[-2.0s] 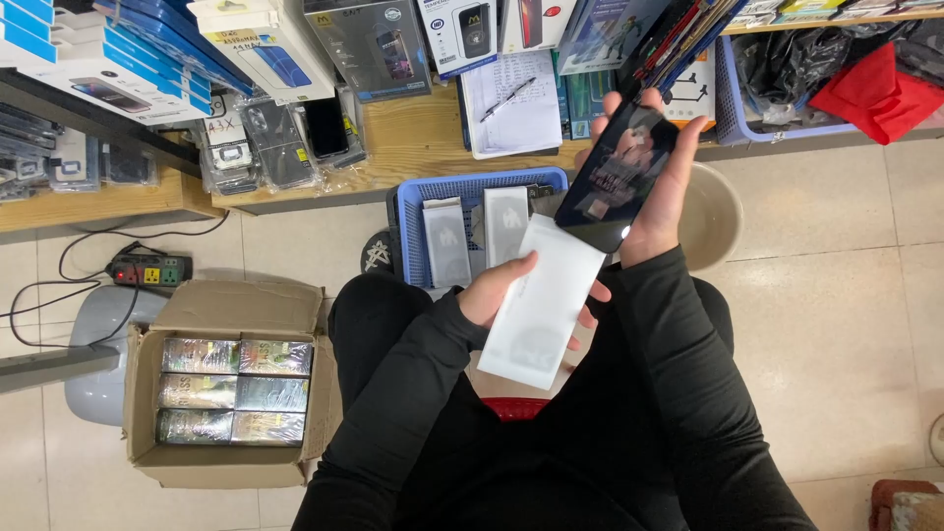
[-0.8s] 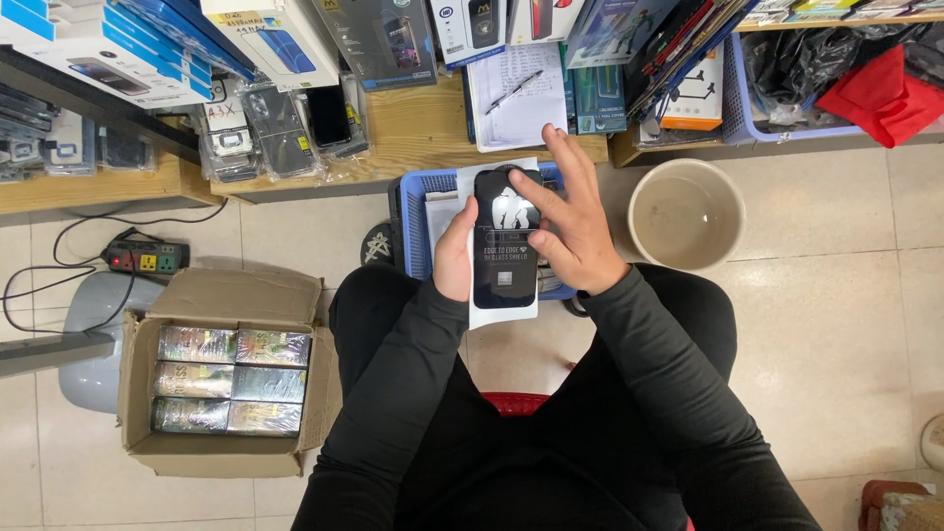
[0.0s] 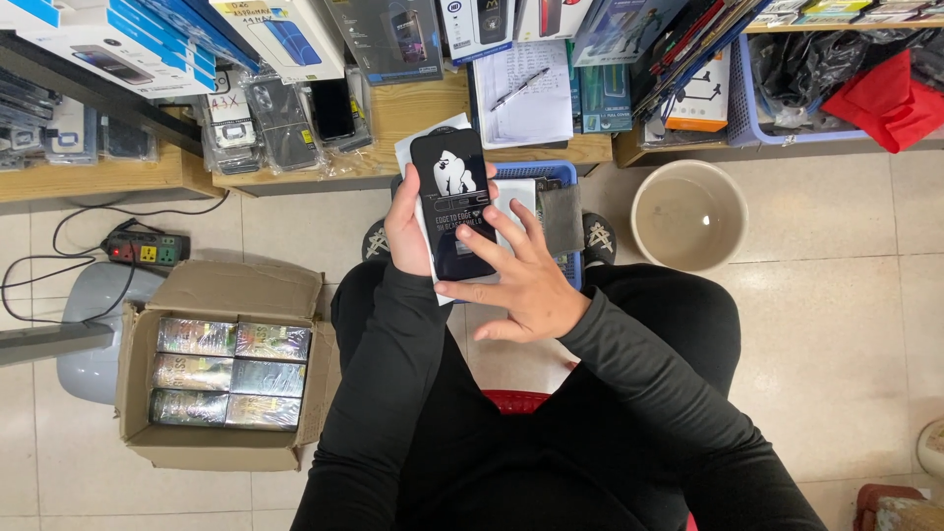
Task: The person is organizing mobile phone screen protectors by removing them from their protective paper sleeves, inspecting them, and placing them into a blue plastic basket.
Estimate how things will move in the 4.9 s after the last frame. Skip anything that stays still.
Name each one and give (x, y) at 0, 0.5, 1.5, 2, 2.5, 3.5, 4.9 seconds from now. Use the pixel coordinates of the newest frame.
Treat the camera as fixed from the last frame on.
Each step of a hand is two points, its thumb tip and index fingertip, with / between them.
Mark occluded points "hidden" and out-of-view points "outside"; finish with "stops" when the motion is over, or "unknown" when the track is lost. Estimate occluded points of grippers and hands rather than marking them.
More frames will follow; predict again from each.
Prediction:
black glass screen protector: (456, 205) (512, 235) (472, 207) (523, 251) (479, 204) (515, 238) (412, 182)
white paper sleeve: (445, 214) (502, 245) (462, 220) (506, 254) (467, 220) (501, 242) (415, 192)
left hand: (405, 157)/(484, 153) (480, 197)/(525, 185) (420, 166)/(504, 163) (485, 209)/(545, 231) (435, 172)/(506, 165) (490, 202)/(539, 203) (360, 162)/(403, 129)
right hand: (473, 343)/(435, 292) (533, 254)/(498, 197) (473, 330)/(438, 283) (549, 253)/(516, 191) (482, 331)/(448, 272) (553, 241)/(539, 163) (516, 268)/(473, 227)

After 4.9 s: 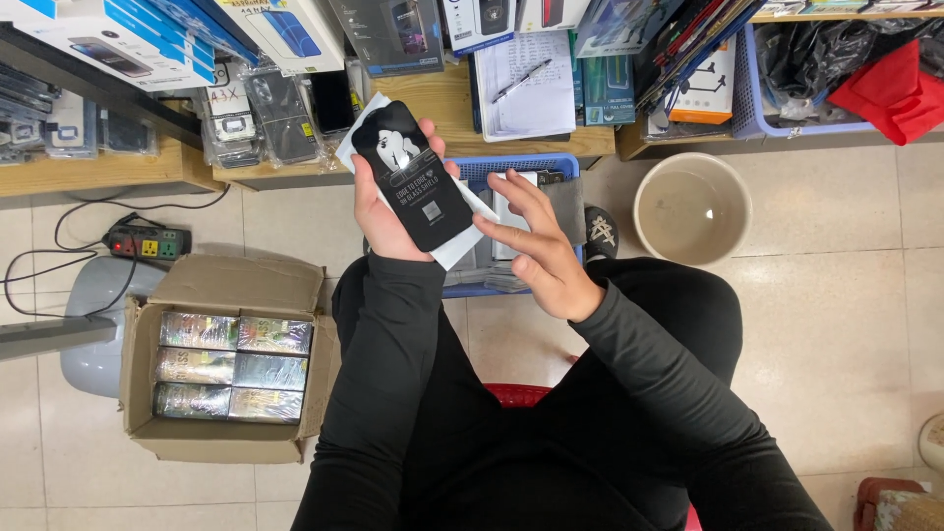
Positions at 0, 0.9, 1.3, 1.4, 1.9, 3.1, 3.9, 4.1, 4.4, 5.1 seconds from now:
black glass screen protector: (411, 176) (429, 180) (444, 183) (450, 185) (485, 204) (532, 221) (567, 217) stops
white paper sleeve: (415, 186) (435, 196) (441, 197) (443, 198) (461, 213) (510, 201) (493, 209) stops
left hand: (359, 156)/(402, 122) (367, 158)/(404, 117) (384, 151)/(419, 117) (398, 150)/(416, 115) (475, 176)/(471, 128) (555, 239)/(514, 138) (516, 196)/(492, 136) stops
right hand: (516, 262)/(473, 221) (518, 272)/(495, 211) (505, 300)/(482, 241) (498, 311)/(473, 254) (508, 310)/(475, 252) (544, 187)/(550, 133) (625, 162)/(561, 124) (628, 160)/(557, 120) (631, 160)/(556, 121) (622, 159)/(555, 126)

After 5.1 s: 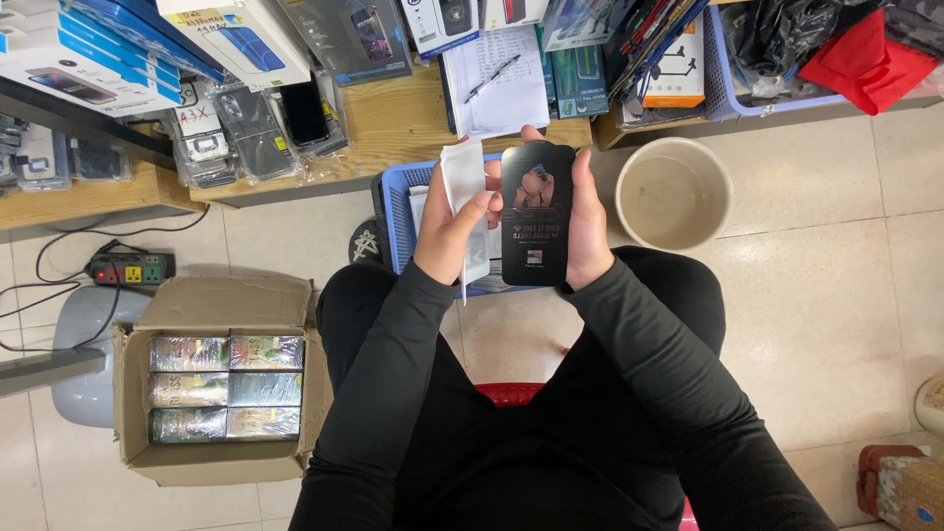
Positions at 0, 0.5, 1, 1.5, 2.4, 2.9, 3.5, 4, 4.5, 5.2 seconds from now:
black glass screen protector: (537, 214) (537, 215) (530, 214) (490, 197) (476, 200) (474, 206) (470, 195) (522, 189) (549, 223) (574, 183)
white paper sleeve: (466, 211) (466, 210) (466, 203) (473, 237) (465, 241) (462, 244) (463, 239) (503, 207) (503, 228) (500, 254)
left hand: (486, 193)/(462, 140) (487, 191)/(465, 142) (488, 197)/(465, 138) (465, 200)/(500, 165) (433, 185)/(522, 189) (428, 189)/(518, 192) (427, 176)/(513, 173) (506, 214)/(517, 178) (508, 200)/(510, 205) (501, 201)/(506, 194)
right hand: (587, 154)/(520, 124) (589, 159)/(522, 131) (573, 170)/(528, 128) (553, 161)/(541, 119) (560, 148)/(539, 133) (555, 151)/(540, 137) (542, 156)/(536, 136) (505, 194)/(534, 129) (554, 201)/(529, 136) (625, 134)/(587, 103)

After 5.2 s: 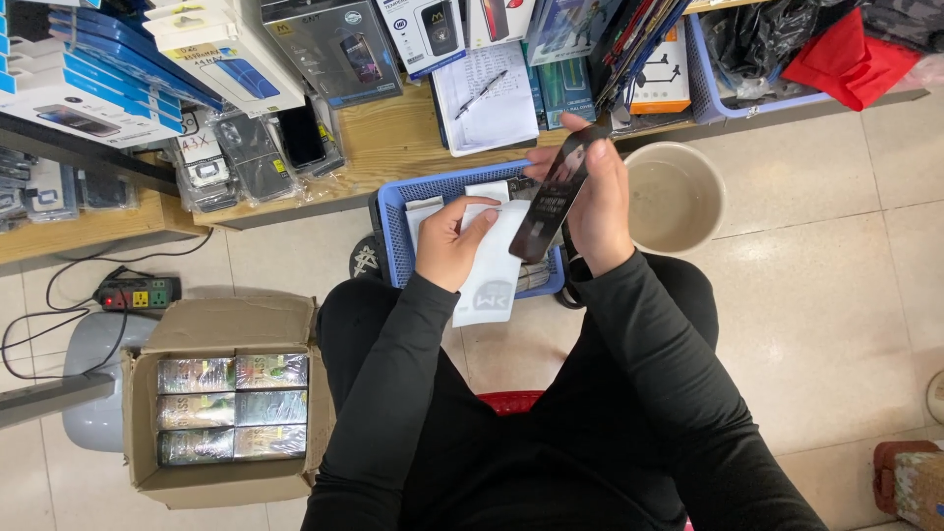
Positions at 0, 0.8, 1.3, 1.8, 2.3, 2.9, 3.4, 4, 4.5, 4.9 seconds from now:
black glass screen protector: (558, 193) (556, 167) (535, 181) (484, 186) hidden hidden hidden hidden hidden hidden
white paper sleeve: (491, 264) (491, 217) (501, 216) (482, 247) (479, 247) (484, 237) (434, 233) (500, 231) (501, 239) (451, 199)
left hand: (490, 213)/(494, 206) (491, 210)/(496, 202) (504, 217)/(510, 200) (464, 196)/(460, 189) (463, 195)/(460, 178) (493, 211)/(485, 211) (365, 150)/(379, 149) (498, 213)/(480, 224) (501, 212)/(483, 225) (433, 178)/(432, 188)
right hand: (601, 144)/(566, 116) (585, 139)/(600, 119) (517, 163)/(567, 128) (483, 207)/(486, 167) (491, 209)/(479, 189) (496, 199)/(492, 174) (453, 286)/(461, 298) (521, 165)/(518, 197) (507, 172)/(511, 192) (485, 206)/(479, 214)

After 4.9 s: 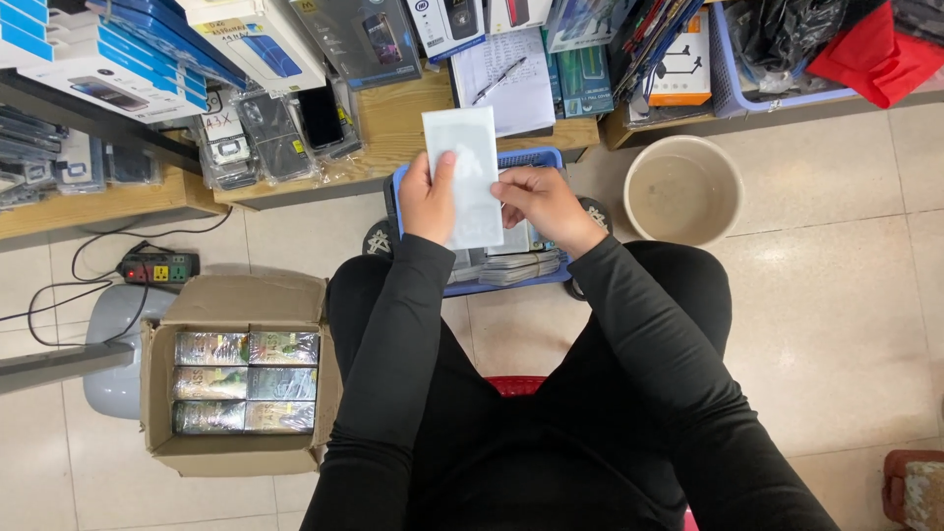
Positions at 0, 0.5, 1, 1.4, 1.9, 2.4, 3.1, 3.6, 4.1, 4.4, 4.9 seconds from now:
white paper sleeve: (465, 177) (458, 203) (451, 200) (450, 194) (437, 234) stops
white paper sleeve: (505, 204) (505, 204) (505, 204) (505, 204) (500, 214) (482, 192) (395, 440) outside outside (447, 459) (433, 391)
left hand: (448, 158)/(446, 169) (444, 195)/(418, 174) (444, 232)/(422, 208) (469, 237)/(439, 213) (485, 227)/(471, 229) (471, 200)/(467, 203) (411, 358)/(408, 353) (428, 381)/(424, 379) (441, 363)/(434, 358) (452, 330)/(443, 327) (422, 272)/(486, 264)
right hand: (498, 187)/(492, 195) (502, 202)/(500, 189) (510, 194)/(505, 180) (522, 192)/(519, 176) (541, 196)/(542, 186) outside outside outside (471, 512)/(499, 503) (509, 383)/(501, 357) (475, 338)/(477, 359)

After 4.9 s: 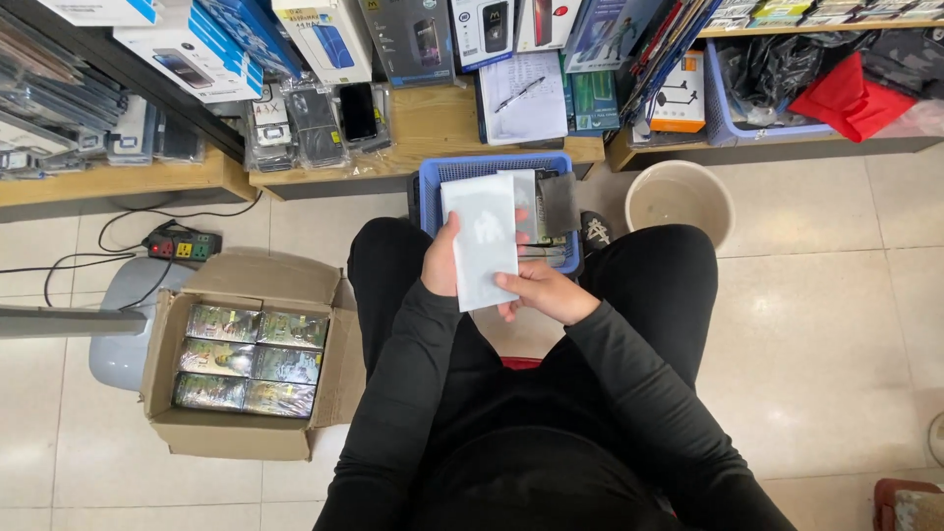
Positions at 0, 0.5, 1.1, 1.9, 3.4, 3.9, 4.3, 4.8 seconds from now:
white paper sleeve: (481, 242) (487, 211) (489, 198) (539, 223) (570, 217) (568, 222) (566, 245) (547, 233)
black glass screen protector: hidden (479, 184) (478, 177) (531, 208) (561, 208) (569, 203) (595, 192) (537, 246)
left hand: (459, 204)/(511, 208) (454, 222)/(518, 228) (450, 214)/(514, 217) (506, 236)/(552, 248) (541, 258)/(566, 260) (536, 260)/(572, 266) (540, 275)/(576, 276) (508, 239)/(557, 256)
right hand: (496, 277)/(495, 298) (496, 284)/(489, 287) (493, 288)/(489, 292) (567, 214)/(509, 180) (587, 196)/(536, 173) (612, 177)/(533, 185) (657, 159)/(608, 131) (569, 191)/(530, 182)

